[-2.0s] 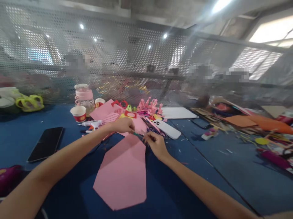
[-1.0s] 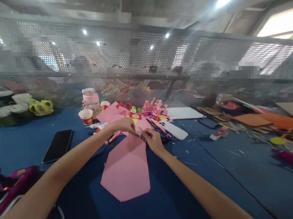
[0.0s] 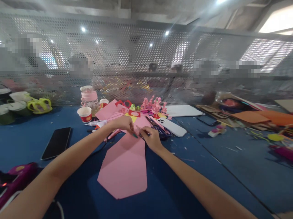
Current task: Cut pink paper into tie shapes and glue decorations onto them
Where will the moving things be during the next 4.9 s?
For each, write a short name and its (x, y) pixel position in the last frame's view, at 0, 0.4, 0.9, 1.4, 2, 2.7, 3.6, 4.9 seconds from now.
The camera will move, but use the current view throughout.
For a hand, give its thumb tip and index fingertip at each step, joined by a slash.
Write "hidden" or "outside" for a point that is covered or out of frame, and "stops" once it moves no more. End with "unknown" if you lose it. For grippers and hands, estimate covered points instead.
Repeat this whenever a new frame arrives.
pink tie-shaped paper cutout: (125, 165) (137, 166) (140, 162) (141, 164) (142, 166) (142, 165) (146, 169) (148, 165)
left hand: (131, 134)/(133, 134) (130, 131)/(131, 135) (137, 131)/(132, 131) (139, 132)/(134, 132) (140, 136)/(135, 134) (138, 138)/(135, 134) (137, 135)/(138, 136) (138, 135)/(141, 134)
right hand: (139, 129)/(140, 135) (147, 124)/(145, 131) (160, 120)/(153, 126) (154, 122)/(150, 128) (144, 126)/(145, 132) (143, 128)/(143, 127) (140, 132)/(138, 134) (142, 130)/(140, 133)

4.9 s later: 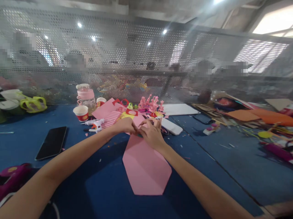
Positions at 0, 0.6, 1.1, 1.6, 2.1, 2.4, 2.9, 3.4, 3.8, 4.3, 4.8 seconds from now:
pink tie-shaped paper cutout: (145, 163) (143, 161) (140, 162) (138, 160) (136, 159) (134, 158) (133, 158) (135, 167) (134, 165) (135, 167) (136, 167)
left hand: (136, 133)/(138, 133) (138, 137)/(137, 135) (137, 137)/(135, 135) (136, 136)/(135, 134) (137, 137)/(136, 134) (136, 136)/(135, 132) (145, 162)/(144, 139) (150, 188)/(146, 155) (151, 187)/(142, 158) (152, 186)/(144, 156) (152, 185)/(144, 157)
right hand: (139, 129)/(138, 132) (140, 130)/(138, 134) (138, 132)/(137, 136) (139, 129)/(136, 132) (139, 129)/(138, 132) (145, 122)/(143, 126) (158, 118)/(151, 121) (136, 137)/(129, 133) (127, 149)/(122, 137) (126, 143)/(128, 121) (132, 135)/(127, 127)

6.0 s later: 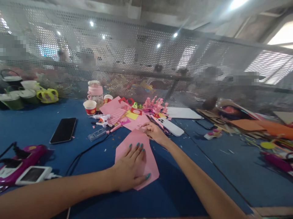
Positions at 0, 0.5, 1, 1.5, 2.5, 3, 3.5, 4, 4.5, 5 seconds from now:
pink tie-shaped paper cutout: (136, 158) (131, 153) (123, 158) (120, 154) (125, 150) (124, 151) (125, 154) (125, 152) (125, 157) (131, 166)
right hand: (142, 130)/(143, 127) (142, 128)/(143, 126) (141, 127)/(140, 128) (140, 133)/(141, 131) (141, 126)/(135, 130) (134, 133)/(139, 139) (133, 136)/(145, 137) (133, 136)/(144, 137) (138, 128)/(139, 130) (142, 127)/(142, 132)

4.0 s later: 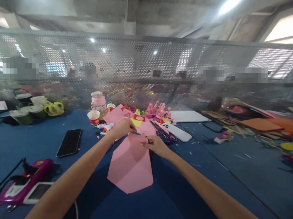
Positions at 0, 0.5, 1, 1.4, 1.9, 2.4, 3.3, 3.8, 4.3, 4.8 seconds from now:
pink tie-shaped paper cutout: (131, 162) (132, 167) (139, 178) (143, 182) (144, 185) (143, 181) (143, 186) (146, 187) stops
left hand: (134, 132)/(135, 132) (138, 137)/(137, 135) (141, 144)/(142, 140) (143, 142)/(145, 140) (144, 147)/(143, 143) (142, 142)/(145, 140) (139, 142)/(143, 143) (140, 144)/(143, 143) (141, 146)/(144, 145) (141, 146)/(143, 143)
right hand: (139, 144)/(150, 145) (144, 136)/(144, 137) (147, 134)/(148, 139) (148, 134)/(148, 139) (147, 136)/(148, 140) (148, 135)/(152, 141) (146, 137)/(150, 142) stops

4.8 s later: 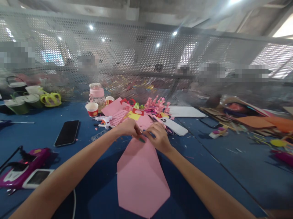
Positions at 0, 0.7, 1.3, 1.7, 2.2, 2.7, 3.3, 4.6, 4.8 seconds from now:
pink tie-shaped paper cutout: (142, 176) (142, 173) (145, 170) (145, 169) (146, 172) (139, 167) (140, 172) (139, 160) (135, 158)
left hand: (138, 139)/(140, 136) (140, 140)/(140, 128) (137, 136)/(142, 131) stops
right hand: (143, 131)/(146, 135) (141, 132)/(140, 137) (142, 130)/(143, 136) (142, 130)/(143, 135) (143, 130)/(143, 135) (142, 131)/(142, 134) (143, 130)/(143, 134) (143, 129)/(145, 124) (148, 129)/(146, 124)

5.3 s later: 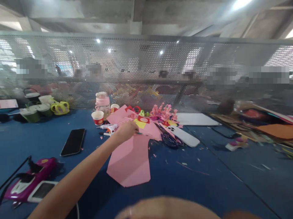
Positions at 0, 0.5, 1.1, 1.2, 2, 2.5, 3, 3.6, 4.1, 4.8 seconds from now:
pink tie-shaped paper cutout: (131, 158) (135, 159) (142, 158) (144, 161) (155, 172) (156, 174) (157, 173) (158, 173) (157, 173) (163, 173)
left hand: (137, 131)/(138, 132) (141, 130)/(142, 131) (142, 129)/(147, 129) (144, 131)/(149, 130) (140, 137)/(145, 136) (145, 139)/(146, 137) (145, 141)/(145, 139) (147, 142)/(145, 139) (147, 143)/(145, 140) (147, 142)/(148, 140)

